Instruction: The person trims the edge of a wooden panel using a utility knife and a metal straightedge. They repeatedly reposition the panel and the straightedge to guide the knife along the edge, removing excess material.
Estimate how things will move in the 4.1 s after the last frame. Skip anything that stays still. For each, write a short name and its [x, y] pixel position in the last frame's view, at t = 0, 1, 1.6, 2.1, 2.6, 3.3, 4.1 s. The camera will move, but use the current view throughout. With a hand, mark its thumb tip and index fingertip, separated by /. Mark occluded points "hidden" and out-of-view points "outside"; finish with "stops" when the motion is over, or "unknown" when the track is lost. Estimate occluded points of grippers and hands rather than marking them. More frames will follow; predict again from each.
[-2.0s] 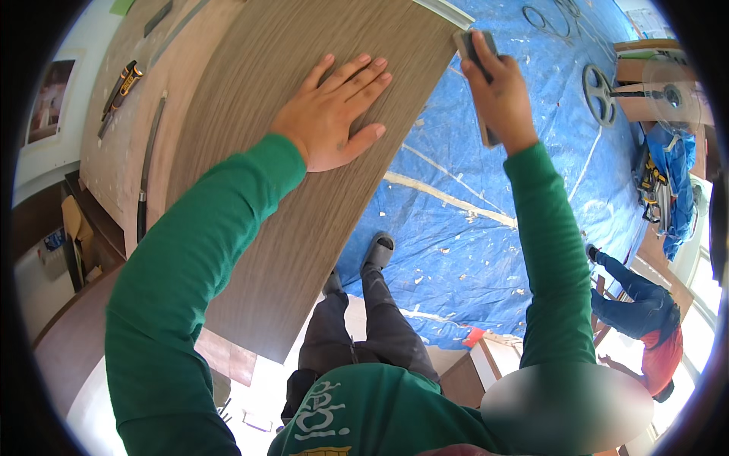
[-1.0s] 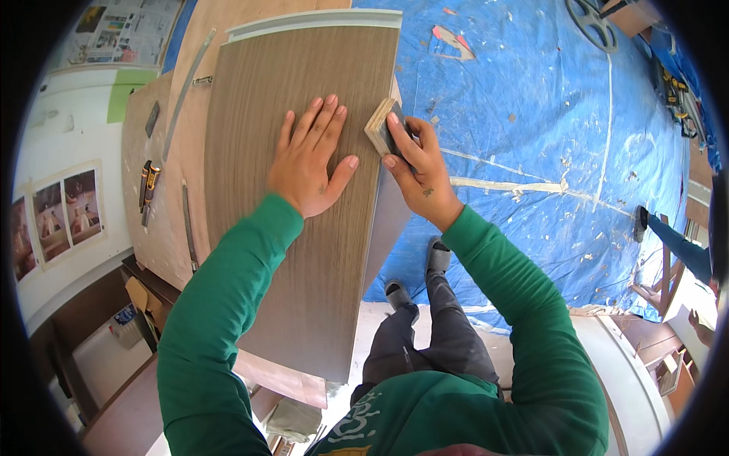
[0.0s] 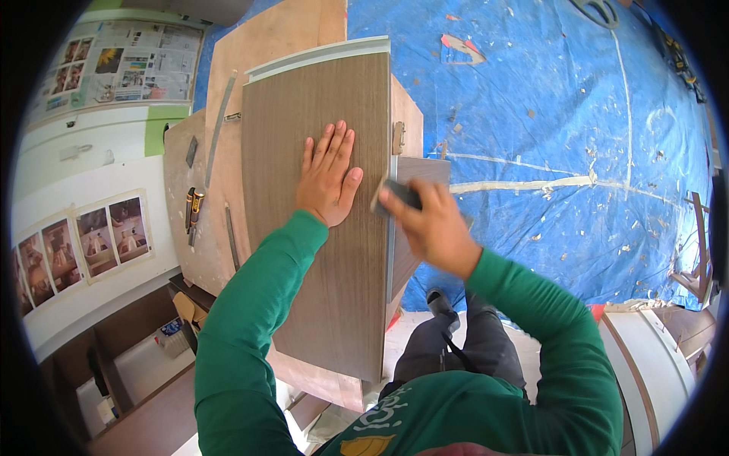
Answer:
wood-grain cabinet door panel: [319, 199] [320, 216] [335, 221] [339, 227] [313, 229] [304, 216] [311, 282]
sanding block: [410, 199] [498, 261] [545, 349] [543, 343] [542, 334] [558, 325] [562, 298]
left hand: [357, 169]/[349, 131] [376, 157]/[352, 111] [388, 72]/[381, 41] [385, 75]/[382, 35] [393, 62]/[367, 34] [404, 102]/[387, 63] [400, 387]/[378, 375]
right hand: [406, 220]/[382, 194] [493, 273]/[488, 246] [543, 338]/[551, 324] [540, 332]/[548, 319] [538, 323]/[545, 310] [553, 314]/[558, 299] [548, 291]/[551, 270]

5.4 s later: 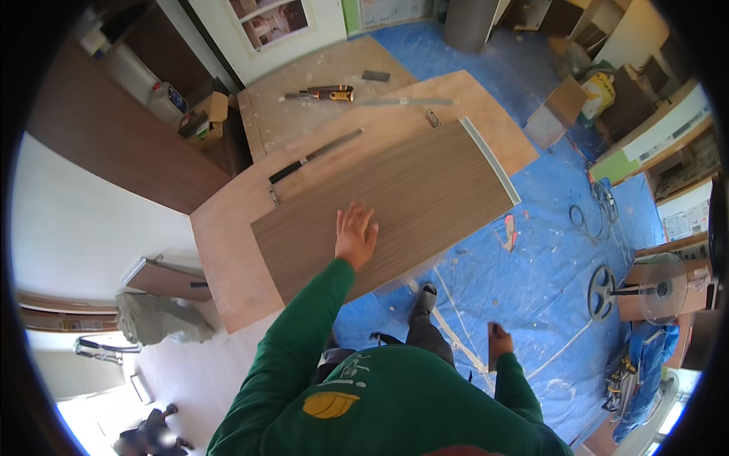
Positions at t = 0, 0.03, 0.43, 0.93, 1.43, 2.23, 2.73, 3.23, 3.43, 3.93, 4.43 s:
sanding block: [492, 345] [497, 339] [523, 151] [483, 111] [490, 118] stops
left hand: [372, 235]/[366, 216] [377, 223]/[369, 204] [397, 212]/[384, 191] [399, 211]/[389, 192] [387, 200]/[372, 181] [291, 361]/[275, 347] [315, 317]/[311, 311] [316, 323]/[322, 325] [316, 308]/[327, 306] [300, 309]/[299, 308] [342, 235]/[320, 223]
right hand: [487, 334]/[493, 324] [494, 328]/[500, 318] [520, 161]/[520, 140] [482, 112]/[481, 100] [397, 182]/[396, 157] [482, 335]/[488, 328] [481, 294]/[485, 288] [479, 325]/[484, 327] [481, 331]/[483, 338] [493, 307]/[476, 321] [435, 239]/[435, 216]

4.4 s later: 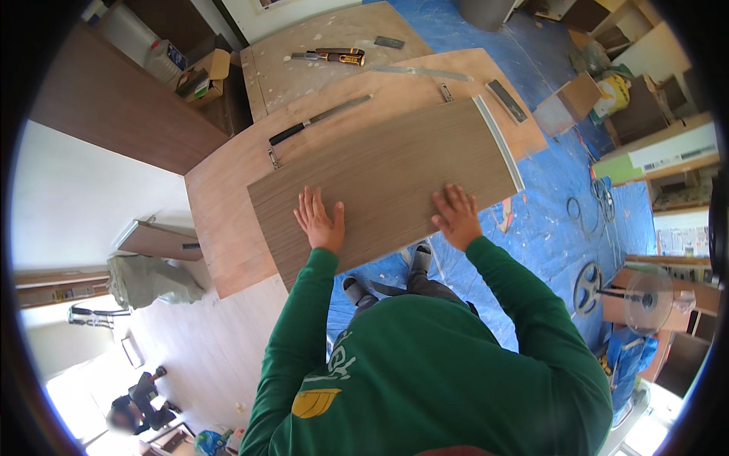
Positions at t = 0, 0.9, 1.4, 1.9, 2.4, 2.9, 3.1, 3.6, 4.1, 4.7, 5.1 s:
left hand: [339, 207]/[317, 192] [348, 204]/[323, 187] [351, 204]/[325, 188] [352, 201]/[327, 185] [353, 201]/[328, 185] [349, 203]/[325, 185] stops
right hand: [435, 218]/[437, 195] [408, 132]/[407, 118] [363, 149]/[363, 135] [361, 153]/[353, 135] [362, 153]/[352, 138] [362, 147]/[359, 129] [383, 138]/[380, 122] [467, 134]/[471, 115] [495, 273]/[497, 268] [512, 194]/[509, 204] [517, 190]/[518, 203]

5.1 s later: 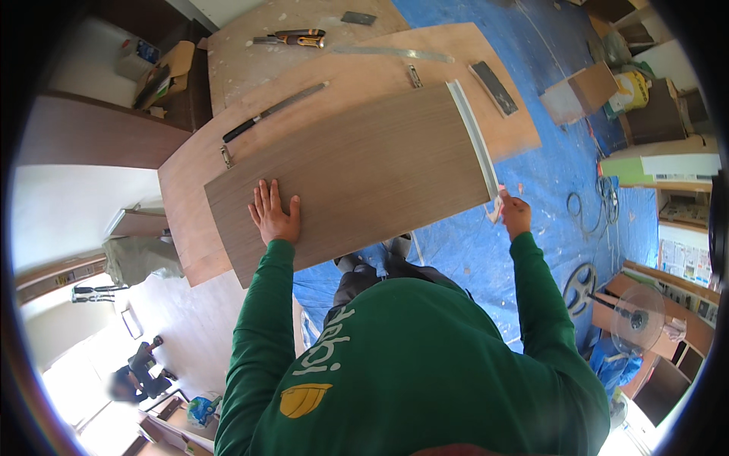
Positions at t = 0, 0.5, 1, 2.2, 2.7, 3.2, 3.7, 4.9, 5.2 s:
wood-grain cabinet door panel: [356, 174] [348, 175] [350, 191] [288, 82] outside hidden [251, 40] [321, 284] [324, 231]
right hand: [500, 192]/[499, 206] [482, 153]/[486, 169] [497, 161]/[492, 177] [526, 119]/[502, 106] [562, 110]/[534, 87] [468, 128]/[459, 133] [631, 74]/[543, 2] [464, 195]/[431, 164] [467, 229]/[407, 211]

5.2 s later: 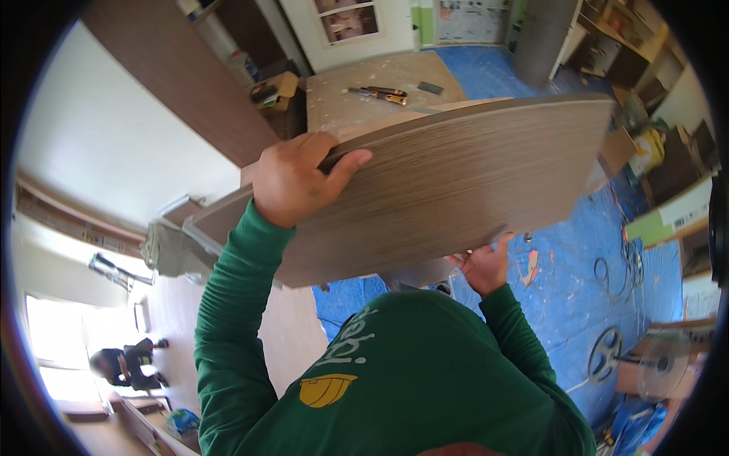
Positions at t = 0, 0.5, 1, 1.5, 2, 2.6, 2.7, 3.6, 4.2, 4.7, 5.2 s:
wood-grain cabinet door panel: [421, 194] [427, 226] [440, 216] [403, 204] [385, 205] [379, 210] [376, 213] [365, 222] [379, 221] stops
left hand: [367, 159]/[328, 156] [388, 172]/[365, 178] [395, 169]/[376, 178] [396, 158]/[383, 154] [405, 157]/[393, 158] [272, 246]/[277, 250] [290, 271]/[295, 266] [309, 251]/[328, 257] [316, 258]/[337, 268] [322, 298]/[328, 306] [336, 327]/[335, 318]
right hand: [511, 229]/[466, 221] [479, 265]/[461, 266] [474, 251]/[460, 249] [473, 226]/[461, 226] [481, 216]/[472, 216] [484, 211]/[475, 212] [478, 212]/[467, 215] [486, 204]/[483, 220] [490, 208]/[488, 221] [486, 214]/[485, 225] [481, 213]/[480, 223]

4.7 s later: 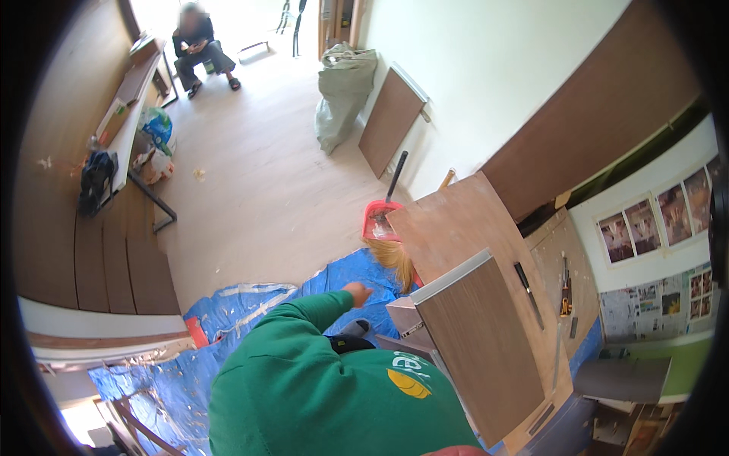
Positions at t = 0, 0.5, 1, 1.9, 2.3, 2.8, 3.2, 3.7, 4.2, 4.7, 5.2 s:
left hand: [375, 294]/[365, 298] [341, 306]/[348, 299] [340, 313]/[327, 310] [339, 307]/[335, 300] [348, 304]/[334, 301] [344, 300]/[331, 297] [346, 300]/[334, 297] [344, 300]/[332, 297] [343, 301]/[330, 299] [330, 286]/[341, 280] [376, 269]/[372, 267]
right hand: [483, 405]/[471, 405] [484, 402]/[472, 402] [493, 392]/[482, 393] [488, 385]/[481, 388] [485, 382]/[478, 386] [483, 382]/[477, 385] [481, 381]/[475, 384] [480, 380]/[475, 383] [464, 396]/[460, 399] [401, 422]/[397, 424] [409, 436]/[401, 435]

